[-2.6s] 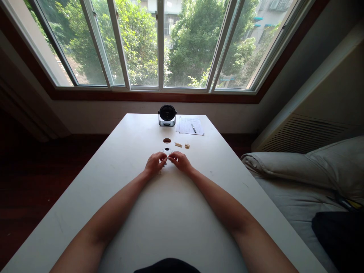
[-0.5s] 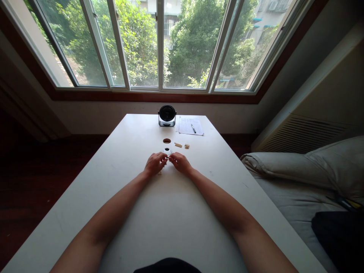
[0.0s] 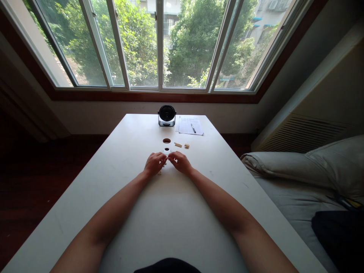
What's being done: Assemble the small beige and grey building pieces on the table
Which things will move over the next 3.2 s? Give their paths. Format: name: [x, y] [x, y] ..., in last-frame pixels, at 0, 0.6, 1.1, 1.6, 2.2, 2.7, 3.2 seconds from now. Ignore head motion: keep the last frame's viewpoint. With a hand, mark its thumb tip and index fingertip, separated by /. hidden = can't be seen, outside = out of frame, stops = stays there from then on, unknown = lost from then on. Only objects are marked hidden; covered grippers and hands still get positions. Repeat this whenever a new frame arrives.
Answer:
small grey building piece: [168, 156] [168, 157] [168, 156] [180, 149] [195, 149] stops
right hand: [170, 159]/[169, 159] [170, 158]/[168, 158] [171, 158]/[168, 158] [182, 150]/[180, 149] [197, 150]/[197, 149] [197, 150]/[195, 148] [194, 150]/[195, 147]

